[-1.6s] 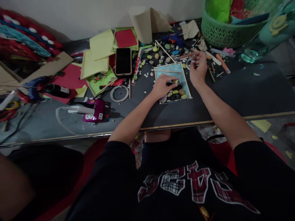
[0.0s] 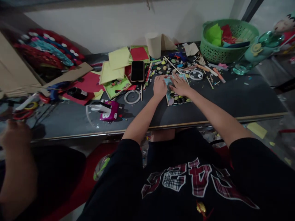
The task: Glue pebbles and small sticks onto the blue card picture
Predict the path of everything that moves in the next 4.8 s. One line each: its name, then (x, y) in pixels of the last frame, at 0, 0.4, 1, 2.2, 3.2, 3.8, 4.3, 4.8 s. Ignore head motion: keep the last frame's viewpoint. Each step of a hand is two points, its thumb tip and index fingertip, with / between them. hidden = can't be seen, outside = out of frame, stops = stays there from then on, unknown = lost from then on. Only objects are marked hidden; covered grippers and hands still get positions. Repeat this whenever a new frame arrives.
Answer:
thin white tape roll: (196, 75) (196, 75) (196, 75) (196, 75) (196, 75) (196, 75) (196, 75) (192, 80)
blue card picture with pebbles: (178, 90) (178, 96) (179, 100) stops
thin wooden stick: hidden hidden (177, 93) (169, 93) stops
left hand: (163, 82)/(168, 78) (166, 81)/(169, 80) (167, 89)/(170, 86) (174, 98)/(171, 97) (171, 101)/(169, 100) (171, 99)/(172, 97) (171, 101)/(174, 98) (169, 91)/(167, 88)
right hand: (169, 86)/(170, 76) (168, 90)/(172, 80) (181, 75)/(178, 73) (188, 80)/(187, 77) (188, 83)/(187, 79) (186, 80)/(187, 79) stops

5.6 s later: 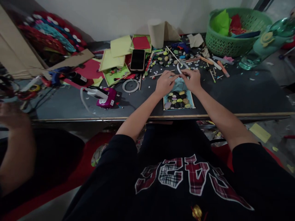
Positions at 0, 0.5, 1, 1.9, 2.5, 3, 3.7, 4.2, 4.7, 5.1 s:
thin white tape roll: (183, 68) (185, 68) (185, 70) (187, 68) (182, 68) (179, 72) (189, 67) (187, 71) stops
left hand: (176, 77)/(180, 73) (179, 76)/(181, 71) (177, 76)/(176, 64) (181, 82)/(181, 68) (181, 80)/(179, 74) (181, 79)/(178, 76) (179, 78)/(179, 74) (179, 77)/(178, 73) (177, 75)/(174, 70) (157, 64)/(159, 63)
right hand: (179, 73)/(177, 73) (181, 71)/(179, 69) (181, 71)/(183, 59) (182, 71)/(183, 63) (179, 74)/(180, 74) (177, 77)/(178, 77) (186, 69)/(187, 71) (178, 74)/(180, 75) (179, 74)/(182, 75) (181, 74)/(183, 68)

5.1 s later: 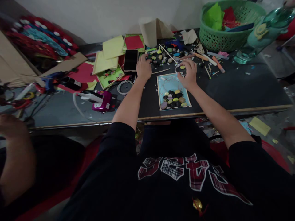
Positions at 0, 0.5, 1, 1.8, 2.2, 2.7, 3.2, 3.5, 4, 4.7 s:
small grey pebble: hidden hidden (153, 63) (175, 85) (172, 87) stops
left hand: (151, 64)/(153, 63) (156, 67)/(154, 59) (154, 63)/(155, 62) (175, 88)/(176, 89) (173, 89)/(168, 89) (173, 88)/(173, 87) (172, 89)/(174, 87) stops

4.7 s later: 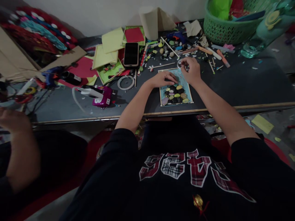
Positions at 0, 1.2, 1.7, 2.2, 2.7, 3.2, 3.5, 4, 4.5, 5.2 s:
small grey pebble: (176, 83) (167, 77) (167, 85) (169, 84) (169, 86) (169, 85) (169, 85) (169, 85) (169, 84) (172, 67)
left hand: (174, 85)/(178, 84) (167, 79)/(167, 78) (168, 88)/(166, 83) (168, 86)/(170, 83) (167, 88)/(171, 84) (168, 88)/(172, 84) (167, 89)/(172, 84) (168, 89)/(171, 84) (168, 87)/(172, 83) (172, 70)/(175, 65)
right hand: (179, 65)/(180, 65) (182, 66)/(180, 65) (181, 66)/(180, 65) (183, 67)/(181, 65) (182, 66)/(180, 65) (180, 66)/(179, 65) (179, 66)/(179, 66) (179, 64)/(179, 66) (179, 66)/(179, 66) (171, 69)/(172, 69)

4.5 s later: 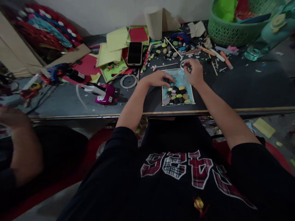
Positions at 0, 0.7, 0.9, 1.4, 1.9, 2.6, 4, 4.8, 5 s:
thin white tape roll: (186, 64) (183, 67) (183, 68) stops
small grey pebble: (171, 84) (175, 68) (175, 69) stops
left hand: (170, 87)/(174, 84) (175, 70)/(178, 65) (175, 72)/(178, 66) (175, 72)/(178, 65) (176, 73)/(180, 68) (175, 71)/(180, 69) stops
right hand: (182, 66)/(182, 67) (174, 69)/(175, 69) (174, 69)/(176, 70) (175, 69)/(177, 72) (174, 69)/(177, 68) (175, 72)/(175, 63) (176, 71)/(176, 62) (174, 71)/(175, 65) (174, 72)/(175, 67)

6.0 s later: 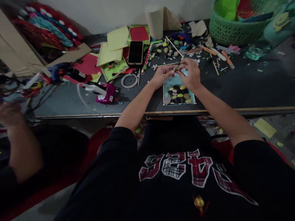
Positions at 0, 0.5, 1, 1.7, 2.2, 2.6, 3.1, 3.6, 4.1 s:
thin white tape roll: (183, 70) (183, 69) (184, 68) (185, 67) (185, 67) (185, 67) (183, 66) (188, 64) (189, 65)
small grey pebble: (175, 70) (175, 70) (176, 69) (176, 69) (176, 69) (176, 70) (174, 67) (172, 84) (171, 84)
left hand: (175, 72)/(180, 68) (176, 74)/(179, 69) (177, 74)/(180, 68) (177, 74)/(180, 67) (177, 73)/(180, 67) (177, 74)/(180, 68) (174, 69)/(178, 66) (171, 88)/(173, 82) (170, 84)/(173, 83)
right hand: (176, 71)/(177, 64) (176, 72)/(178, 65) (177, 72)/(179, 66) (177, 71)/(179, 66) (177, 70)/(179, 67) (176, 71)/(178, 68) (178, 70)/(179, 64) (184, 65)/(188, 57) (201, 54)/(202, 54)

